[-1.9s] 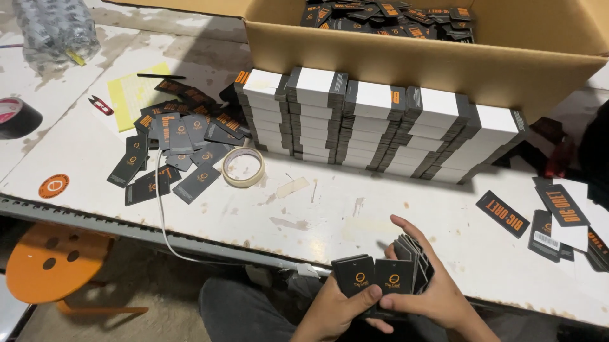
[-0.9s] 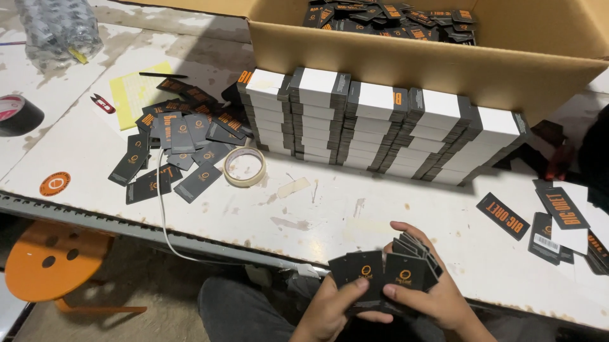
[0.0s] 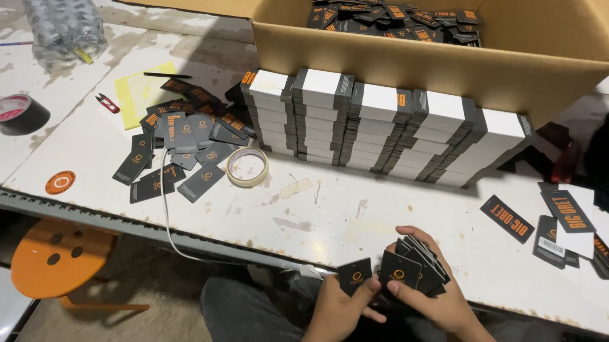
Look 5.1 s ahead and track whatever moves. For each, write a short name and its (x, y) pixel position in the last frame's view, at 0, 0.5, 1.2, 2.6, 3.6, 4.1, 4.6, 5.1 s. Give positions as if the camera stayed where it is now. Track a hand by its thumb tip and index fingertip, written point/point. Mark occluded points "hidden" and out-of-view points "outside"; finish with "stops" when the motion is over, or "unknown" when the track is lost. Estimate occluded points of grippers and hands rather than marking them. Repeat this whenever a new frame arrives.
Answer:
stack of black and orange tags: (400, 272) (391, 281) (375, 234) (385, 240) (391, 241) (395, 243) (386, 245) (381, 244)
left hand: (381, 278)/(380, 276) (368, 275)/(372, 282) (372, 238)/(367, 207) (365, 218)/(357, 200) (369, 220)/(375, 209) (372, 216)/(381, 219) (362, 251)/(380, 233) (371, 251)/(376, 231)
right hand: (390, 283)/(398, 231) (370, 299)/(373, 245) (366, 254)/(371, 239) (379, 258)/(396, 220) (411, 238)/(402, 219) (388, 259)/(387, 233) (390, 256)/(394, 230) (394, 247)/(391, 233)

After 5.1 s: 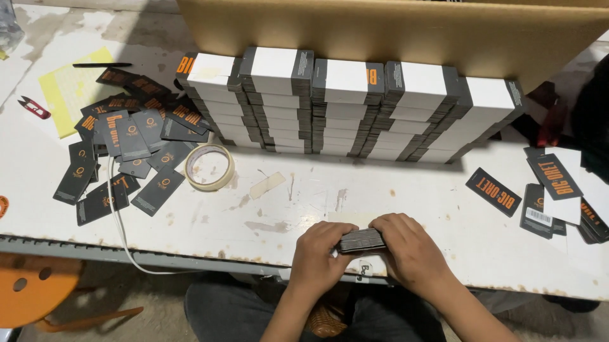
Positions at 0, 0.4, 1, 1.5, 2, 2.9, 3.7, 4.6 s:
left hand: (352, 250)/(355, 228) (369, 248)/(365, 225) (361, 248)/(365, 231) (365, 246)/(360, 229) (367, 241)/(371, 236) (377, 250)/(374, 229) (356, 247)/(352, 252) (371, 261)/(364, 223)
right hand: (376, 243)/(372, 228) (382, 247)/(374, 234) (384, 245)/(372, 229) (375, 250)/(376, 211) (423, 209)/(390, 245) (409, 225)/(379, 176) (326, 231)/(352, 234) (382, 247)/(376, 235)

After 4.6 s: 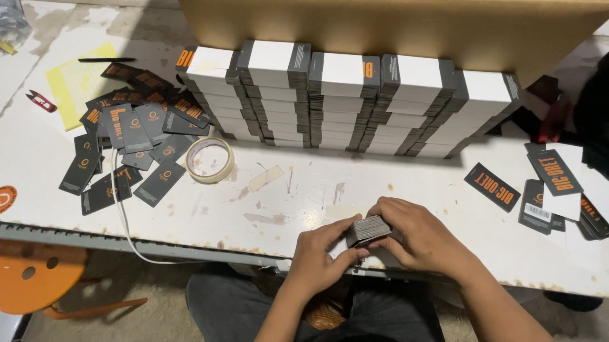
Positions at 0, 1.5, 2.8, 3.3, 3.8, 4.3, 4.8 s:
stack of black and orange tags: (368, 231) (373, 238) (330, 261) (379, 246) (396, 244) stops
white paper strip: hidden hidden (517, 158) (395, 254) (404, 255) (404, 259) (399, 252)
left hand: (366, 253)/(360, 215) (377, 243)/(374, 227) (333, 273)/(323, 251) (381, 252)/(377, 248) (381, 250)/(382, 221) (388, 245)/(384, 235) (389, 244)/(385, 233)
right hand: (377, 239)/(372, 227) (383, 239)/(383, 220) (539, 160)/(541, 156) (407, 255)/(411, 239) (413, 254)/(429, 246) (412, 256)/(423, 242) (410, 253)/(400, 232)

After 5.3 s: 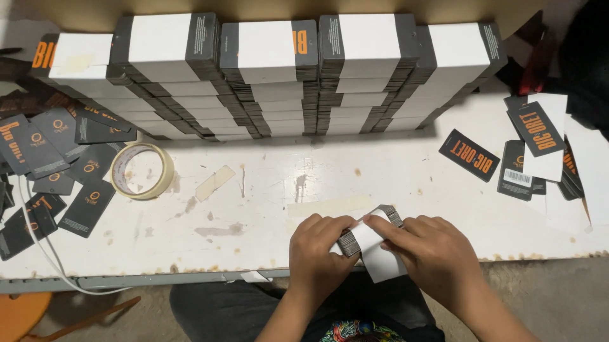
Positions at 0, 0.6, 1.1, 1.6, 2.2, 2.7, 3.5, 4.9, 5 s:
stack of black and orange tags: (369, 231) (367, 234) (357, 240) (362, 236) (368, 228) (354, 256) (359, 301) (335, 256) (336, 254)
white paper strip: (376, 246) (376, 248) (370, 248) (368, 242) (367, 234) (357, 269) (345, 304) (334, 257) (336, 256)
left hand: (362, 233)/(354, 225) (369, 242)/(356, 226) (368, 242)/(352, 231) (352, 236)/(352, 232) (367, 245)/(357, 237) (365, 281)/(350, 269) (341, 289)/(347, 280) (331, 257)/(338, 233) (331, 257)/(336, 231)
right hand: (386, 238)/(369, 220) (380, 276)/(363, 222) (369, 226)/(367, 227) (371, 242)/(359, 220) (404, 247)/(412, 203) (384, 248)/(385, 254) (387, 281)/(367, 272) (340, 272)/(339, 243) (340, 265)/(342, 244)

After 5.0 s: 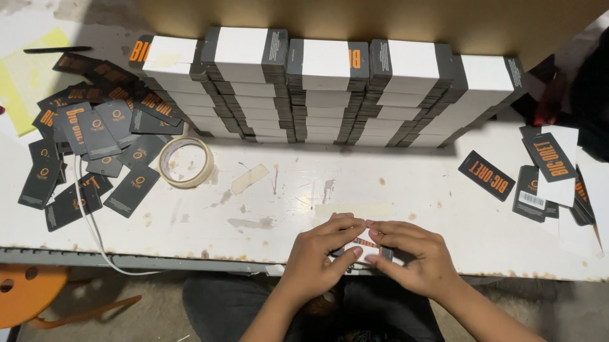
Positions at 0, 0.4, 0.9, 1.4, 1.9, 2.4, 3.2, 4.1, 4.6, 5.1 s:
stack of black and orange tags: (364, 248) (366, 248) (367, 247) (361, 245) (360, 244) (364, 245) (347, 253) stops
white paper strip: (364, 250) (366, 250) (368, 246) (364, 243) (359, 245) (366, 245) (346, 253) stops
left hand: (360, 249)/(365, 227) (363, 248)/(368, 242) (364, 244)/(366, 242) (364, 241)/(365, 243) (369, 261)/(365, 221) (358, 248)/(364, 235) (337, 258)/(340, 245) (333, 259)/(339, 250) stops
right hand: (366, 259)/(369, 240) (371, 249)/(370, 243) (363, 267)/(365, 241) (361, 260)/(368, 251) (364, 257)/(372, 253) (369, 250)/(368, 251) (393, 209)/(393, 203) (400, 200)/(398, 205) (390, 205)/(393, 212) (392, 206)/(390, 205)

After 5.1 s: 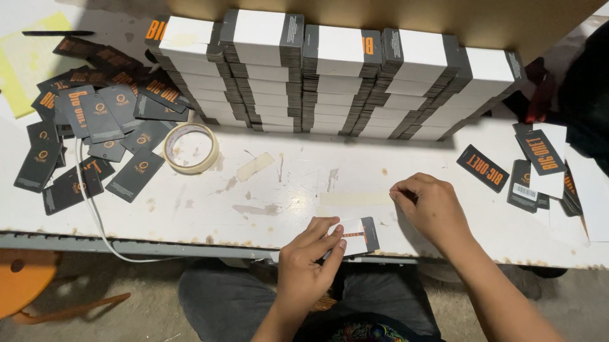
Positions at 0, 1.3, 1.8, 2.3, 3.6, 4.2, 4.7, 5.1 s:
piece of masking tape: (369, 199) (369, 199) (369, 199) (369, 199) (371, 233) (359, 233) (350, 232) hidden
left hand: (342, 241)/(346, 234) (341, 241)/(345, 231) (341, 242)/(344, 232) (342, 242)/(345, 232) (340, 241)/(344, 234) (339, 239)/(341, 245) (340, 243)/(343, 227) (328, 245)/(309, 226)
right hand: (395, 194)/(392, 194) (398, 197)/(403, 203) (399, 189)/(397, 194) (390, 197)/(394, 199) (367, 241)/(378, 233) (372, 234)/(343, 231) (342, 229)/(333, 211) (320, 193)/(313, 154)

